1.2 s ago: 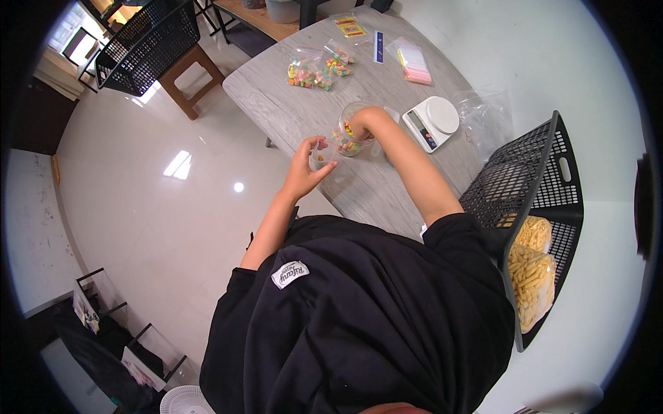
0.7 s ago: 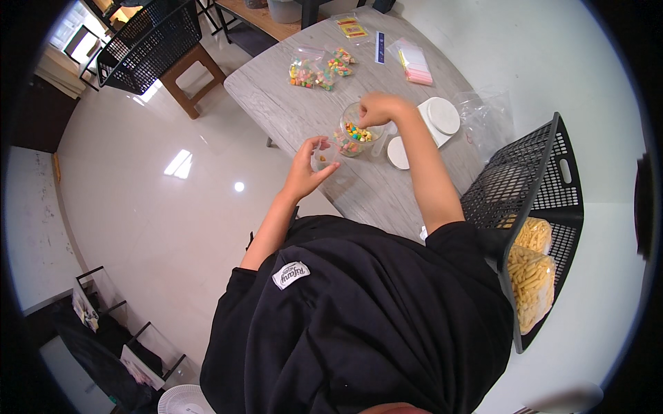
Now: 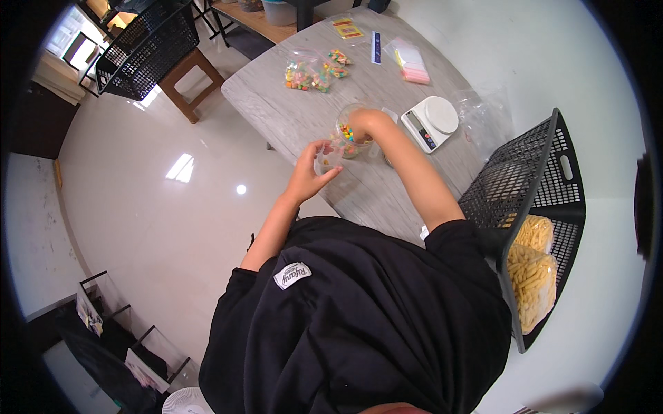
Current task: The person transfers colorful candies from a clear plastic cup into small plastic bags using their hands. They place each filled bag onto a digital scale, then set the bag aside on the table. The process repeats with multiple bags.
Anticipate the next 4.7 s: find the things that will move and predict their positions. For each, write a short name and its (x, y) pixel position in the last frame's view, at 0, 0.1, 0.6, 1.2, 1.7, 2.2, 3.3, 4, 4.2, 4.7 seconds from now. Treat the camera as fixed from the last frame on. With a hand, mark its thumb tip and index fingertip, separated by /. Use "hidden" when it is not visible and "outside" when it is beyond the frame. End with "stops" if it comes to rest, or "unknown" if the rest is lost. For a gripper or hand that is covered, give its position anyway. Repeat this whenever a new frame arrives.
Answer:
small clear plastic bag: (327, 160) (326, 160) (324, 154) (323, 147) (319, 146) (317, 146) (316, 147) (322, 151) (318, 146) hidden
right hand: (362, 143)/(359, 138) (360, 148)/(355, 142) (360, 136)/(363, 127) (362, 140)/(366, 132) (354, 137)/(361, 129) (348, 129)/(349, 125) (354, 130)/(352, 126) (359, 136)/(354, 132) stops

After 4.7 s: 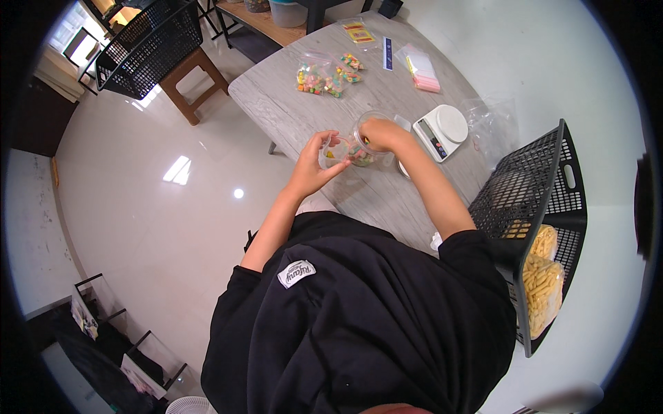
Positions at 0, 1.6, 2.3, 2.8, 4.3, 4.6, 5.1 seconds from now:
right hand: (370, 145)/(364, 141) (371, 141)/(369, 138) (373, 142)/(371, 135) (360, 140)/(359, 130) (373, 141)/(372, 133) (349, 152)/(349, 140) (365, 145)/(360, 141)

